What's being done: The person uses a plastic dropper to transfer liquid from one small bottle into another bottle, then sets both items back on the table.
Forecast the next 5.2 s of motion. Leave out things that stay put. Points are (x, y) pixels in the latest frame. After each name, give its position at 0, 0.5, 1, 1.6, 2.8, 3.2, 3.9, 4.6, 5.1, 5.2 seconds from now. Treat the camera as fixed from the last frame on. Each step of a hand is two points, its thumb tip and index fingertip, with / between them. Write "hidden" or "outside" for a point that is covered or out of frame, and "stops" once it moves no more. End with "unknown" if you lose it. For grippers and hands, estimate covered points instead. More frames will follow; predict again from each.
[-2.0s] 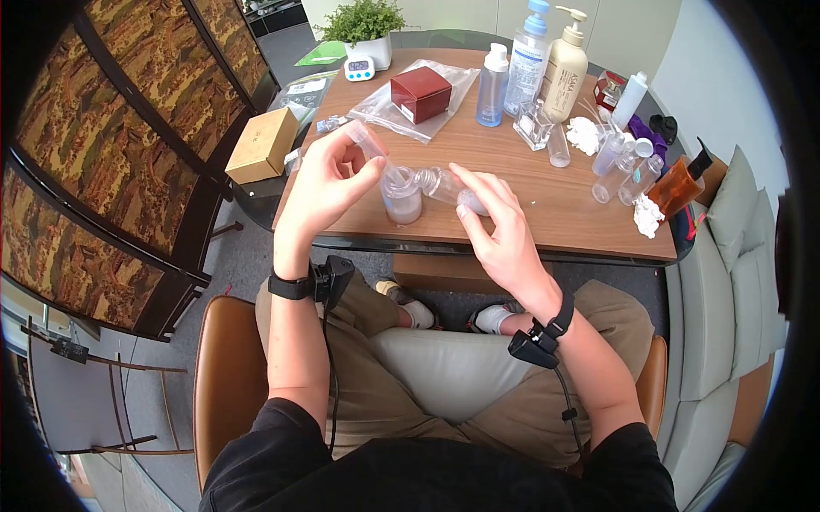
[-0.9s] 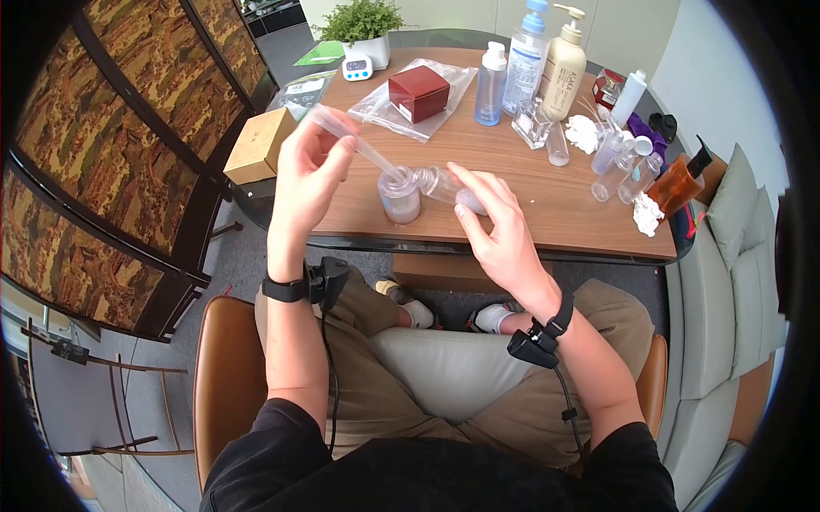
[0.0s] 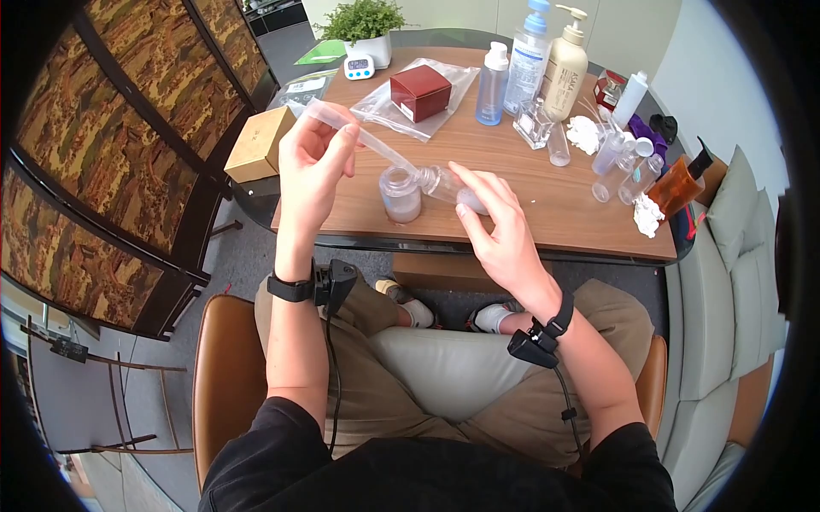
clear plastic dropper: (368, 138) (342, 130) (347, 139) (379, 155) (378, 151) (335, 136) (369, 139) (356, 141) (353, 126) (362, 112)
small clear open bottle: (451, 188) (451, 189) (451, 189) (451, 188) (451, 188) (450, 189) (451, 188) (451, 186) (473, 175) (469, 178)
left hand: (352, 125)/(356, 122) (314, 122)/(325, 115) (340, 134)/(343, 128) (380, 158)/(377, 154) (375, 155)/(373, 150) (325, 127)/(329, 124) (359, 131)/(360, 127) (340, 131)/(343, 125) (317, 108)/(323, 103) (327, 96)/(333, 90)
right hand: (462, 210)/(455, 168) (463, 210)/(455, 167) (462, 210)/(455, 168) (463, 209)/(455, 168) (463, 210)/(455, 167) (462, 211)/(455, 167) (463, 210)/(455, 168) (466, 209)/(460, 167) (471, 200)/(478, 162) (468, 201)/(476, 165)

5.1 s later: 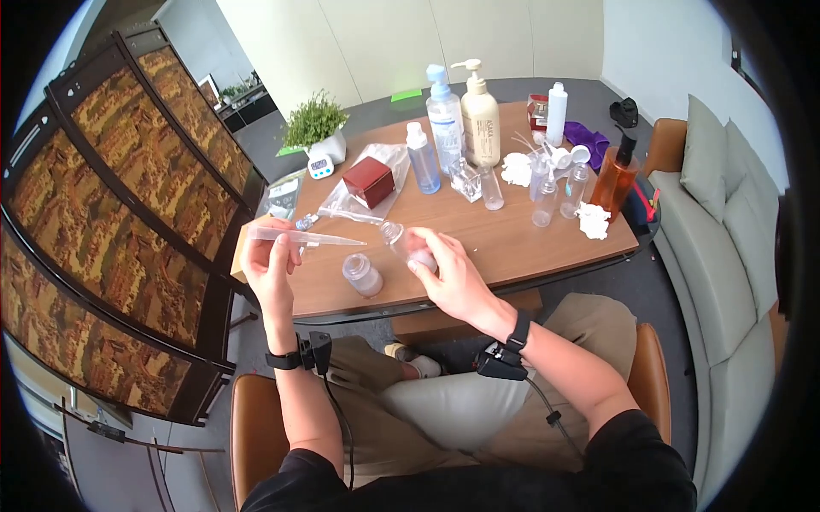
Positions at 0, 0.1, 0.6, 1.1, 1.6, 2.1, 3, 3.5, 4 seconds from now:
clear plastic dropper: (307, 238) (310, 229) (322, 198) (256, 217) (225, 246) (286, 230) (309, 230) (289, 248) (305, 248)
small clear open bottle: (409, 247) (407, 250) (402, 256) (400, 245) (384, 250) (398, 245) (404, 245) (401, 255) (401, 258)
left hand: (281, 231)/(284, 226) (284, 223)/(287, 218) (280, 185)/(283, 183) (248, 211)/(250, 211) (217, 247)/(224, 241) (274, 224)/(277, 226) (292, 222)/(294, 221) (270, 242)/(274, 239) (293, 240)/(294, 240)
right hand: (412, 266)/(410, 236) (411, 267)/(409, 239) (407, 271)/(407, 243) (406, 259)/(403, 231) (392, 262)/(388, 230) (399, 261)/(399, 229) (407, 264)/(406, 236) (406, 273)/(402, 246) (407, 272)/(404, 246)

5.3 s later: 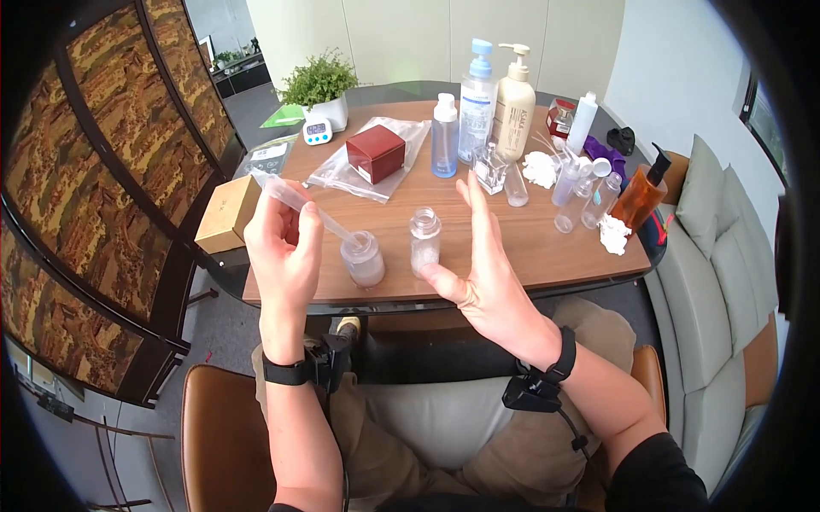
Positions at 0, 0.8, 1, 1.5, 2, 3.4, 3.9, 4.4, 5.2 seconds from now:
clear plastic dropper: (316, 214) (327, 213) (328, 212) (329, 213) (329, 213) (325, 210) (328, 210) (329, 216) (336, 213)
small clear open bottle: (425, 244) (425, 244) (425, 244) (425, 244) (425, 244) (425, 244) (425, 244) (425, 244) (442, 241)
left hand: (311, 201)/(306, 198) (318, 198)/(311, 198) (319, 197)/(312, 198) (321, 197)/(315, 199) (322, 198)/(314, 198) (321, 198)/(310, 207) (327, 199)/(315, 208) (331, 206)/(321, 212) (338, 207)/(332, 213)
right hand: (422, 266)/(475, 176) (536, 306)/(491, 291) (564, 281)/(497, 320) (503, 249)/(487, 293) (499, 272)/(483, 309) (506, 242)/(532, 293) (495, 238)/(497, 258) (420, 275)/(431, 224) (440, 256)/(443, 223)

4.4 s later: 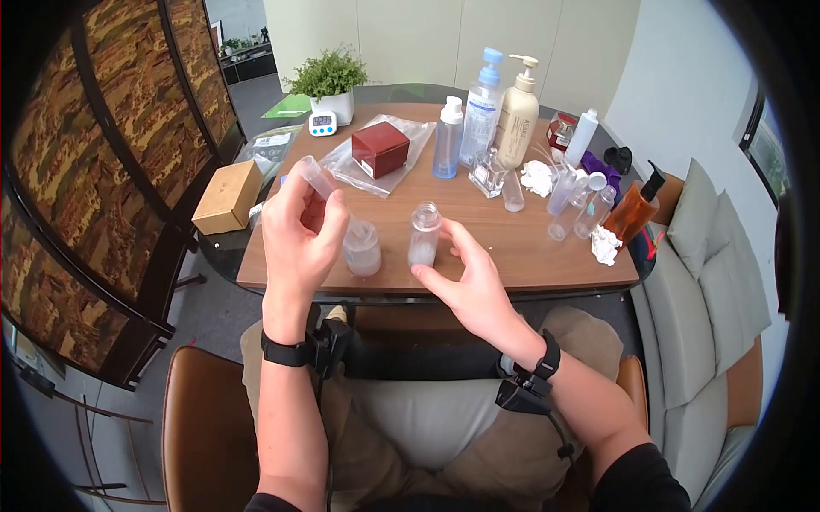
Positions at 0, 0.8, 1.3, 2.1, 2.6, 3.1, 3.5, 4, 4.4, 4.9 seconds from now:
clear plastic dropper: (336, 201) (342, 199) (343, 212) (340, 211) (342, 207) (309, 189) (336, 193) (324, 191) (305, 193) (346, 205)
small clear open bottle: (424, 237) (441, 236) (410, 229) (415, 241) stops
left hand: (338, 192)/(328, 197) (345, 194)/(338, 199) (348, 215)/(333, 217) (349, 215)/(325, 219) (345, 207)/(334, 210) (289, 176)/(292, 178) (324, 179)/(324, 180) (309, 176)/(309, 179) (294, 174)/(294, 179) (354, 210)/(337, 208)
right hand: (418, 267)/(431, 220) (438, 251)/(443, 220) (408, 247)/(413, 216) (418, 259)/(415, 226) stops

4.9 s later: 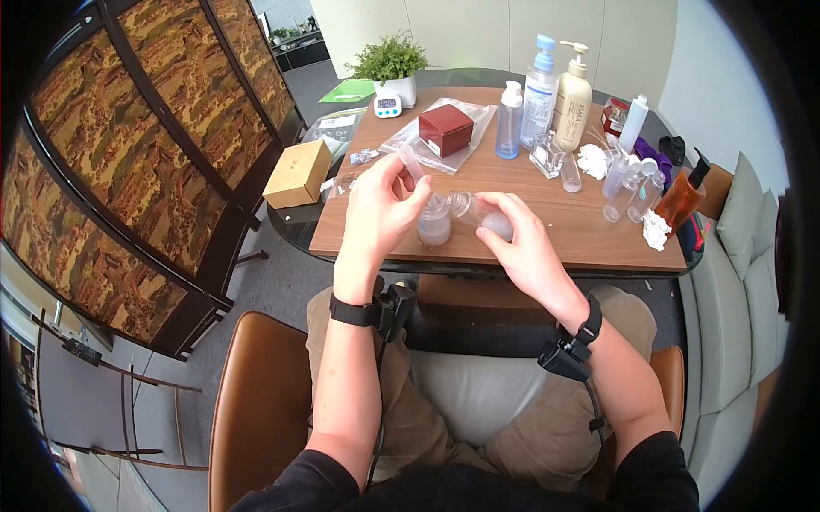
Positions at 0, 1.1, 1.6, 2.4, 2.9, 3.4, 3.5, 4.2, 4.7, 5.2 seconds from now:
clear plastic dropper: (419, 178) (415, 184) (407, 173) (405, 166) (407, 167) (398, 166) (399, 166) (395, 172) (420, 181) (421, 184)
left hand: (427, 183)/(411, 181) (424, 181)/(406, 187) (409, 164)/(398, 169) (400, 149)/(397, 157) (402, 149)/(396, 158) (378, 145)/(379, 149) (374, 143)/(377, 148) (385, 153)/(385, 157) (428, 179)/(414, 184) (433, 185)/(414, 184)

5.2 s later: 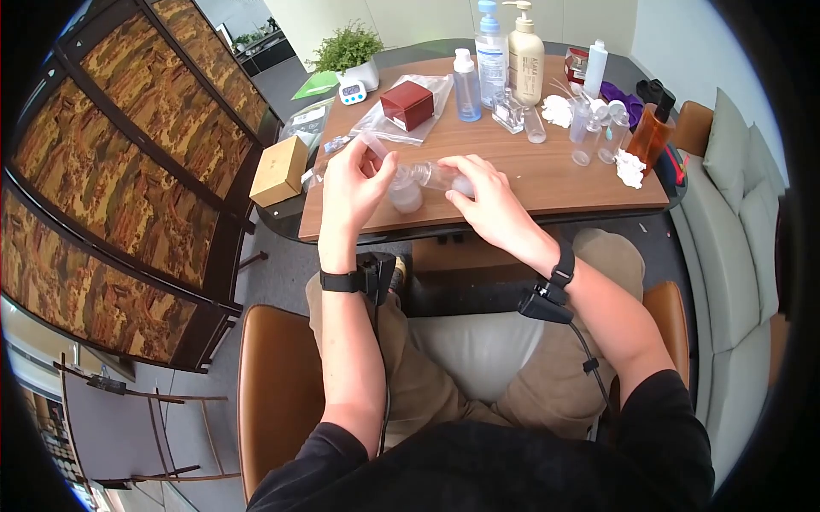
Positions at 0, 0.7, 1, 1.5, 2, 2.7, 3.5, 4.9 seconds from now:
clear plastic dropper: (386, 159) (386, 157) (355, 150) (372, 149) (371, 148) (343, 153) (383, 158) (378, 157)
left hand: (396, 158)/(379, 160) (393, 151)/(379, 158) (345, 136)/(347, 145) (356, 132)/(362, 136) (361, 131)/(363, 135) (325, 137)/(328, 139) (392, 155)/(383, 158) (384, 152)/(377, 160)

